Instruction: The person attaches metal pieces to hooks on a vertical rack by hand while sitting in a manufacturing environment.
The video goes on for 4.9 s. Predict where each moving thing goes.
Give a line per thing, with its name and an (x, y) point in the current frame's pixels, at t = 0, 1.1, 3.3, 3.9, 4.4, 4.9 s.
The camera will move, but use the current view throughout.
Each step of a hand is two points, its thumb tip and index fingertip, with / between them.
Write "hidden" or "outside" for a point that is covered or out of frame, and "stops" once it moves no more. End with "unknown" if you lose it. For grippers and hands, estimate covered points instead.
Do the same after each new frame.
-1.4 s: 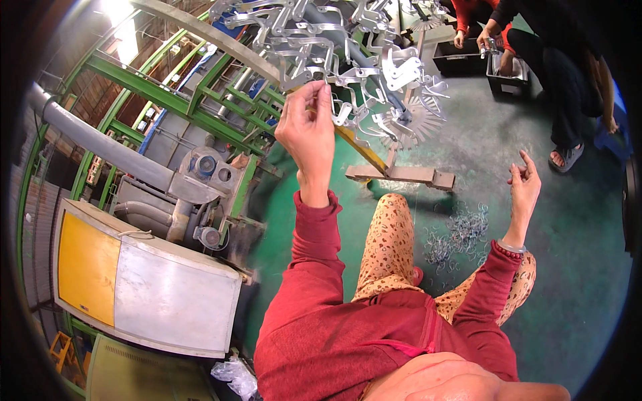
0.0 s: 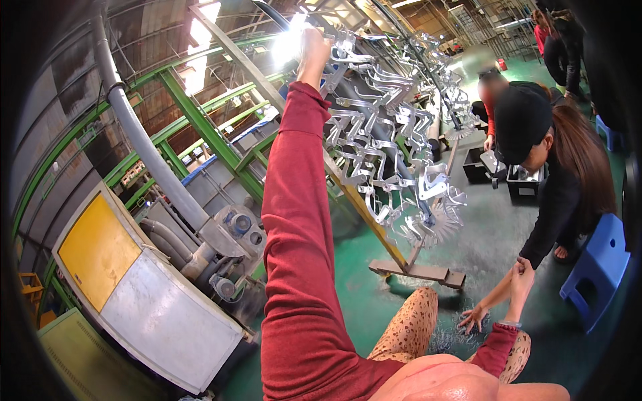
vertical hook rack loaded with silver brackets: (383, 135) (383, 135) (381, 121) (383, 110) (385, 116) (386, 117)
left hand: (337, 42)/(321, 35) (333, 16)/(315, 4) (401, 193)/(389, 176) (390, 195)/(376, 180) (393, 195)/(380, 181) (399, 196)/(386, 181)
right hand: (517, 267)/(520, 259) (522, 268)/(525, 258) (357, 50)/(355, 51) (378, 60)/(364, 40) (381, 53)/(382, 50) (385, 52)/(373, 29)

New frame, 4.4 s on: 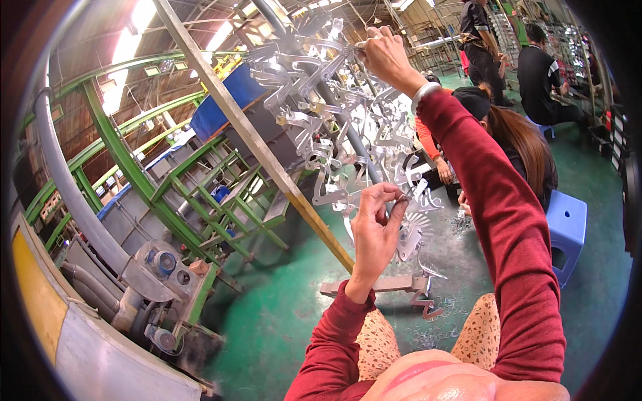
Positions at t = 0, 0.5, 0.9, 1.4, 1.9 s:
vertical hook rack loaded with silver brackets: (346, 125) (352, 125) (353, 144) stops
left hand: (405, 203)/(392, 190) (413, 204)/(399, 189) (421, 213)/(411, 197) (424, 221)/(413, 204) (434, 211)/(428, 200)
right hand: (365, 57)/(366, 53) (379, 54)/(372, 30) (416, 106)/(413, 98) (387, 79)/(374, 70) (474, 192)/(470, 167)

